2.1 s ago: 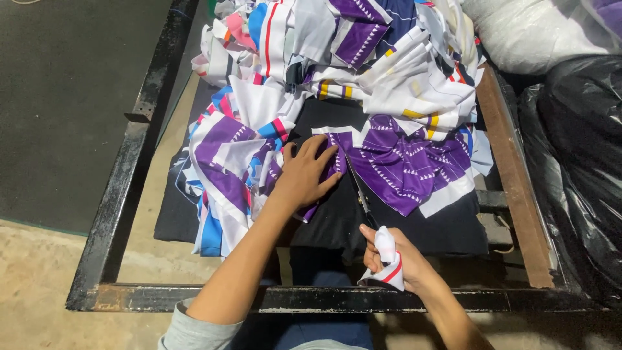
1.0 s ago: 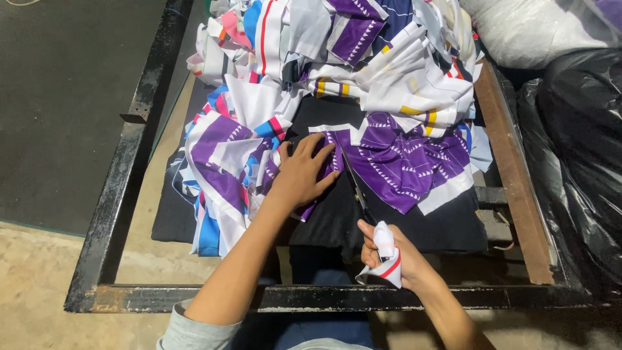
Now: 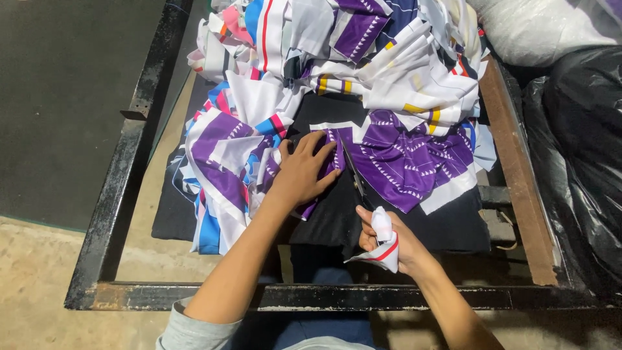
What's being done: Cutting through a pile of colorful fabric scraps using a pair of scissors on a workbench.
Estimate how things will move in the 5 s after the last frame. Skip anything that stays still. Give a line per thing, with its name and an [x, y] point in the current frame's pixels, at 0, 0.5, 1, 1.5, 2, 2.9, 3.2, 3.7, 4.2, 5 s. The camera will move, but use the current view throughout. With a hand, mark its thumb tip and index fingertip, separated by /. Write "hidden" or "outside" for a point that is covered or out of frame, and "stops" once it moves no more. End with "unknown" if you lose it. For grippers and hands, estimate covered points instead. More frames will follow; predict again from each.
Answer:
black scissors with cloth-wrapped handle: [359, 189] [356, 181] [354, 176] [351, 162] [462, 117] [469, 118] [478, 116] [424, 146] [367, 256] [351, 249]
large purple patterned fabric with white border: [404, 161] [404, 160] [404, 160] [404, 161] [410, 154] [402, 154] [382, 152] [364, 152] [354, 146] [353, 145]
right hand: [355, 208]/[369, 234] [351, 199]/[366, 222] [348, 194]/[360, 219] [349, 177]/[360, 198] [424, 156]/[427, 177] [431, 147]/[429, 166] [439, 152]/[436, 171] [433, 183]/[431, 204] [377, 294]/[396, 336] [346, 277]/[362, 319]

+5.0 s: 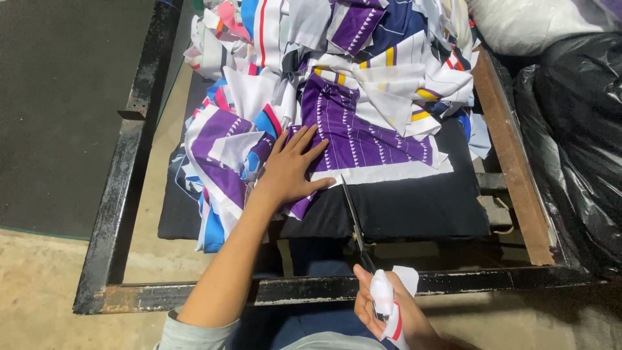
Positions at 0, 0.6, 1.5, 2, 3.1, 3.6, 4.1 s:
left hand: [334, 181]/[328, 139] [334, 181]/[328, 139] [335, 185]/[328, 138] [335, 184]/[327, 138] [335, 186]/[328, 138] [334, 195]/[327, 173] [333, 190]/[332, 181]
right hand: [355, 265]/[374, 304] [363, 267]/[370, 302] [357, 266]/[373, 306] [356, 263]/[371, 299] [356, 255]/[370, 291] [363, 255]/[371, 291] [370, 257]/[380, 291]

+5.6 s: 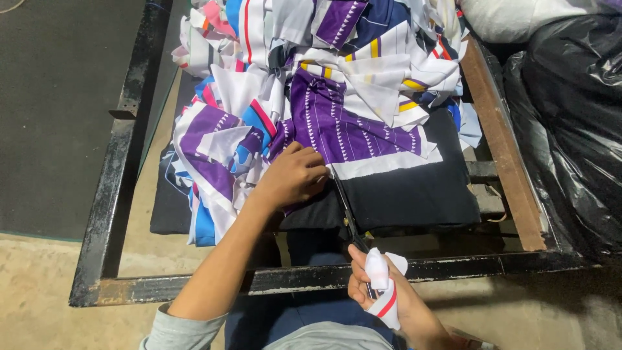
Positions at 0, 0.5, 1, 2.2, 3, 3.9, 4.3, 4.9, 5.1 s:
black scissors with cloth-wrapped handle: [351, 222] [351, 222] [349, 221] [344, 216] [347, 211] stops
left hand: [323, 178]/[321, 177] [323, 178]/[319, 177] [324, 179]/[321, 177] [325, 178]/[321, 179] [330, 184]/[323, 180] [321, 171]/[312, 134] stops
right hand: [355, 248]/[370, 280] [351, 248]/[369, 281] [350, 247]/[371, 279] [344, 241]/[359, 274] [349, 234]/[365, 263] [347, 234]/[361, 265] [348, 236]/[361, 265] [347, 237]/[361, 267] [346, 236]/[362, 270]

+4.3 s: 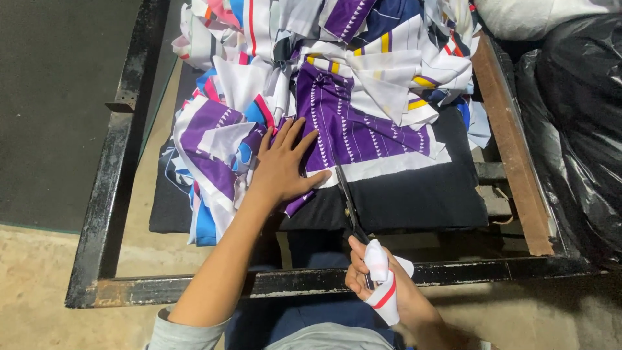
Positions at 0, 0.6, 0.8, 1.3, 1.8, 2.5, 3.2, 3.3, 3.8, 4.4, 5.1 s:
black scissors with cloth-wrapped handle: [351, 212] [351, 209] [352, 213] [354, 222] [351, 215] [395, 88] [398, 43] [413, 59] [368, 189] [358, 183] [356, 179]
large purple patterned fabric with white border: [348, 130] [348, 130] [348, 130] [348, 129] [347, 130] [346, 127] [357, 102] [360, 106] [362, 109] [355, 112] [354, 112]
left hand: [329, 172]/[317, 131] [330, 176]/[317, 131] [331, 177]/[317, 131] [331, 178]/[316, 130] [329, 178]/[315, 130] [332, 146]/[328, 116] [348, 119]/[342, 82] [343, 137]/[338, 100] [337, 145]/[326, 104] [335, 148]/[317, 102] [335, 150]/[317, 102]
right hand: [354, 239]/[367, 270] [353, 240]/[367, 272] [352, 240]/[368, 275] [352, 249]/[375, 285] [359, 245]/[370, 276] [379, 118]/[369, 137] [374, 80]/[376, 95] [381, 101]/[390, 118] [380, 214]/[394, 243] [361, 212]/[379, 246] [356, 208]/[380, 247]

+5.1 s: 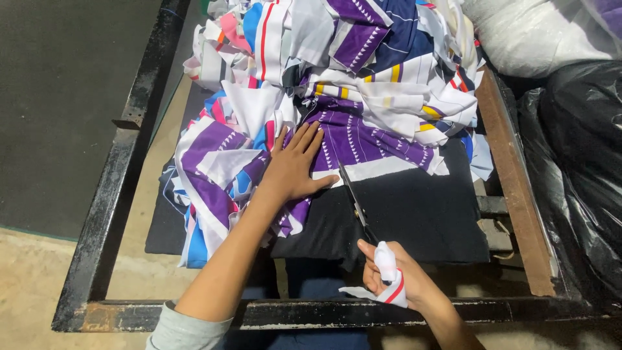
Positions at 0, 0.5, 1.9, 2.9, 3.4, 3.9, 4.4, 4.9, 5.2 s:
black scissors with cloth-wrapped handle: [359, 213] [357, 209] [351, 193] [346, 185] [366, 202] [378, 100] [404, 160] [432, 170] [450, 192]
large purple patterned fabric with white border: [359, 142] [358, 141] [361, 141] [360, 141] [357, 142] [354, 135] [366, 148] [369, 158] [366, 157]
left hand: [338, 179]/[322, 129] [338, 178]/[322, 128] [338, 179]/[323, 128] [337, 183]/[323, 132] [337, 190]/[320, 140] [335, 173]/[323, 131] [352, 190]/[341, 155] [348, 200]/[334, 151] [347, 192]/[331, 146]
right hand: [358, 243]/[381, 286] [355, 239]/[378, 272] [347, 219]/[375, 246] [342, 210]/[357, 236] [374, 235]/[383, 259] [361, 133]/[350, 155] [392, 193]/[396, 214] [412, 209]/[410, 233] [425, 232]/[425, 273]

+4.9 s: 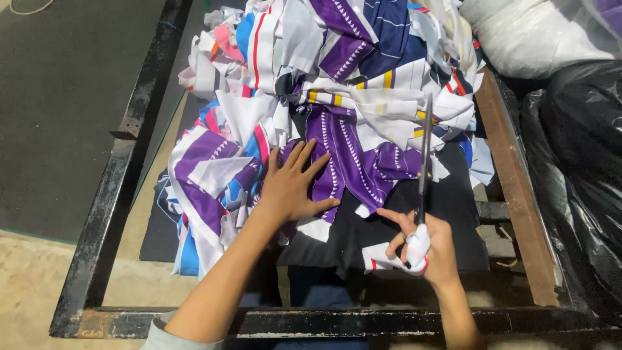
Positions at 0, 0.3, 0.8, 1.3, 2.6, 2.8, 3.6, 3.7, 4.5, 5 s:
black scissors with cloth-wrapped handle: [424, 175] [442, 197] [361, 243] [357, 239] [351, 236] [351, 236] [350, 229] [349, 226] [378, 250] [352, 230]
left hand: [341, 205]/[328, 156] [340, 198]/[325, 151] [336, 192]/[321, 145] [335, 191]/[318, 143] [334, 191]/[317, 142] stops
right hand: [404, 215]/[403, 239] [417, 238]/[418, 280] [369, 273]/[382, 310] [356, 268]/[373, 324] [347, 266]/[362, 321] [346, 268]/[356, 319] [348, 258]/[370, 293] [347, 257]/[369, 293] [394, 289]/[410, 321] [354, 260]/[372, 297]

